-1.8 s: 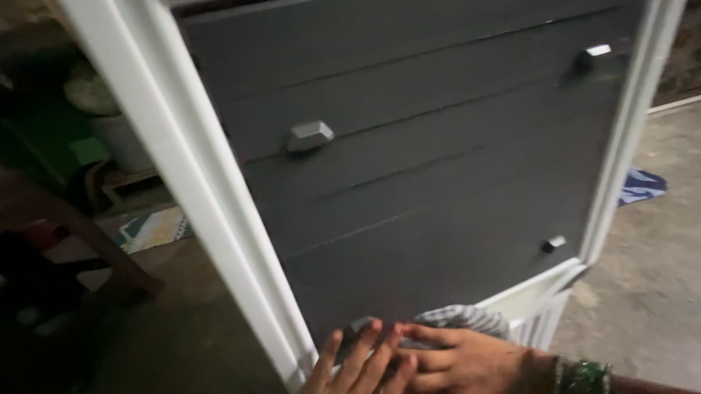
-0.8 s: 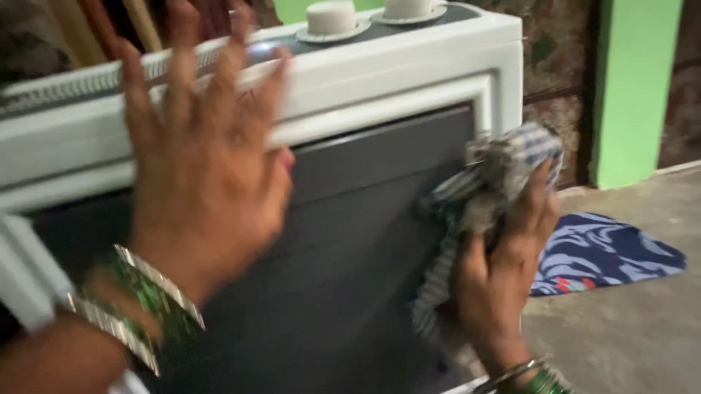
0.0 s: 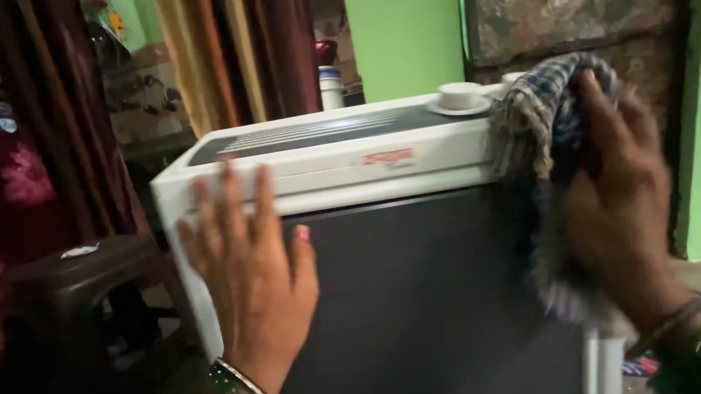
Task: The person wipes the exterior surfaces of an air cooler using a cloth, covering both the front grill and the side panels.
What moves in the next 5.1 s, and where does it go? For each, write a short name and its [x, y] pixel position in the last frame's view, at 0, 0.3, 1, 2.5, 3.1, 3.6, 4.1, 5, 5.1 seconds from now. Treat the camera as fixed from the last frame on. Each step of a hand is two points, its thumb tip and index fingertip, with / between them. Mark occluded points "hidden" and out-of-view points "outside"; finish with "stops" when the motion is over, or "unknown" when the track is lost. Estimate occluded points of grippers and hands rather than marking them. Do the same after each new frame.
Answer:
blue and white checked cloth: [542, 148] [479, 156] [306, 275] [416, 331] outside [500, 291] [351, 311] [283, 258] [306, 249]
left hand: [305, 227]/[257, 162] [234, 233]/[177, 206] [104, 248]/[176, 220] [259, 328]/[265, 281] [265, 332]/[270, 283] [302, 305]/[293, 261] [304, 308]/[275, 271] [302, 307]/[273, 266] [296, 315]/[278, 272]
right hand: [584, 161]/[592, 80] [477, 101]/[464, 69] [224, 326]/[192, 302] [399, 354]/[358, 328] outside [498, 311]/[482, 275] [300, 338]/[275, 300] [235, 299]/[209, 267] [314, 269]/[292, 235]

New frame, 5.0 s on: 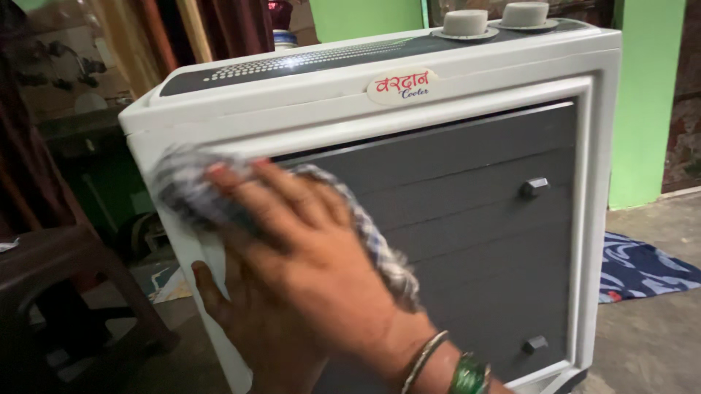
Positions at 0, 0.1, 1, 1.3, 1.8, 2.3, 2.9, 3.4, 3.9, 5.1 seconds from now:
blue and white checked cloth: [296, 208] [321, 195] [389, 296] [525, 259] [398, 393] [551, 306] [405, 336] [470, 164] [431, 158] [365, 311]
left hand: [314, 264]/[276, 223] [311, 273]/[285, 227] [298, 282]/[282, 229] [301, 276]/[293, 225] [303, 275]/[296, 224] [300, 274]/[291, 225] [309, 276]/[303, 227] [301, 277]/[293, 226] [299, 276]/[291, 227] [248, 253]/[249, 193]
right hand: [244, 260]/[207, 224] [332, 219]/[305, 180] [419, 349]/[387, 325] [529, 295]/[520, 259] outside [547, 301]/[536, 284] [387, 355]/[376, 341] [486, 218]/[473, 145] [460, 186]/[441, 155] [269, 337]/[238, 286]

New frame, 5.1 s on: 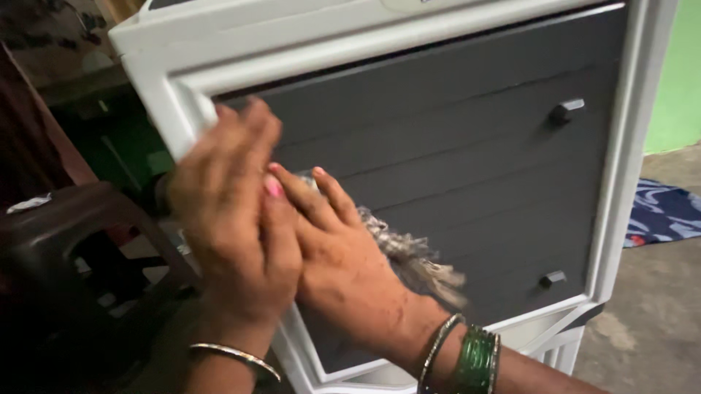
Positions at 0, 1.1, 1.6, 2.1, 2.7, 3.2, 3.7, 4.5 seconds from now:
blue and white checked cloth: [383, 241] [275, 373] [344, 378] [439, 359] [539, 333] [451, 307] [436, 327] [398, 313]
left hand: [259, 174]/[256, 110] [325, 381]/[318, 314] outside/[354, 359] outside/[528, 375] [529, 281]/[516, 211] [408, 206]/[413, 195] [397, 198]/[401, 190] [351, 182]/[372, 184]
right hand: [288, 264]/[253, 213] outside/[326, 377] outside outside/[476, 382] [540, 262]/[522, 234] [476, 192]/[447, 192] [439, 235]/[431, 216] [421, 279]/[398, 232]

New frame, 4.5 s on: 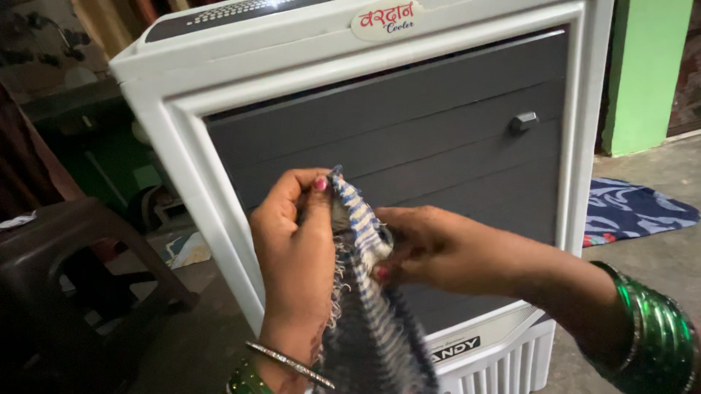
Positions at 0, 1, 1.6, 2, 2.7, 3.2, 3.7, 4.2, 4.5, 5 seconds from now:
blue and white checked cloth: [367, 295] [420, 279] [339, 143] [323, 227] [305, 262] [388, 363] [386, 371] [460, 298] [371, 226] [427, 195]
left hand: [324, 184]/[342, 185] [335, 192]/[319, 163] [243, 181]/[203, 141] [121, 180]/[102, 132] [186, 190]/[177, 151] [290, 223]/[247, 171] [357, 255]/[339, 200] [353, 255]/[342, 203] [356, 264]/[333, 207] [349, 260]/[337, 207]
right hand: [387, 266]/[368, 229] [386, 190]/[366, 198] [303, 157]/[300, 125] [244, 252]/[246, 235] [243, 303]/[221, 253] outside/[329, 388] [423, 393]/[407, 376] [464, 286]/[447, 266] [387, 228]/[360, 207] [433, 176]/[421, 171]

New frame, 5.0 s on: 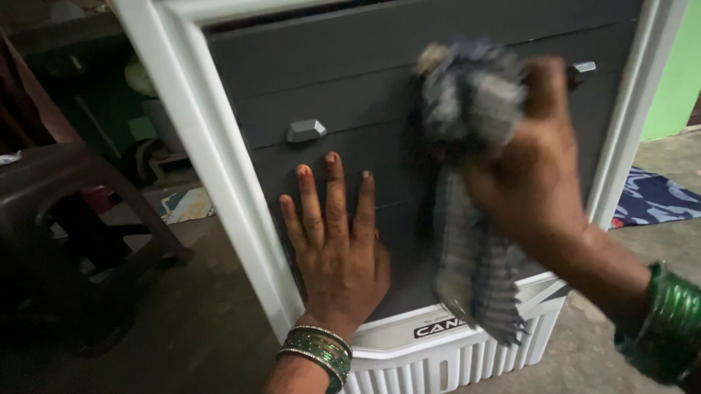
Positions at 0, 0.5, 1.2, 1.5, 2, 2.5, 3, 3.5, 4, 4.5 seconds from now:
blue and white checked cloth: [469, 164] [361, 179] [325, 79] [312, 87] [301, 86] [405, 90] [391, 122] [422, 108] [501, 111] [365, 154]
left hand: [371, 232]/[366, 172] [372, 229]/[358, 184] [361, 182]/[310, 115] [350, 190]/[317, 124] [345, 180]/[317, 126] [326, 189]/[315, 114] [327, 187]/[316, 115] [323, 187]/[314, 111] [327, 180]/[316, 113] [344, 178]/[320, 119]
right hand: [477, 143]/[466, 136] [385, 180]/[361, 158] [345, 110]/[292, 61] [363, 112]/[317, 77] [339, 122]/[293, 79] [416, 88]/[392, 63] [426, 156]/[389, 116] [424, 121]/[410, 97] [513, 97]/[504, 72] [402, 192]/[389, 164]

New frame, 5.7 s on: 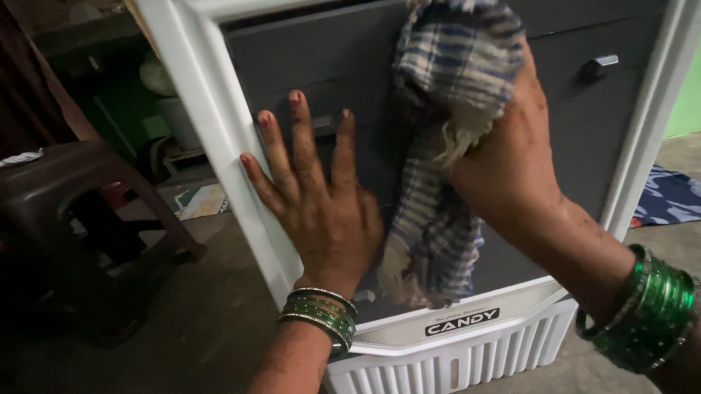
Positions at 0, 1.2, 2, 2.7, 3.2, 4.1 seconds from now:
blue and white checked cloth: [449, 131] [342, 196] [359, 199] [358, 205] [367, 203] [375, 197]
left hand: [349, 180]/[345, 111] [353, 173]/[307, 127] [366, 181]/[322, 132] [363, 182]/[324, 134] [367, 181]/[328, 132] [332, 186]/[322, 133]
right hand: [439, 127]/[427, 85] [344, 229]/[328, 205] [348, 209]/[339, 189] [354, 231]/[338, 207] [357, 229]/[346, 200] [366, 218]/[352, 186]

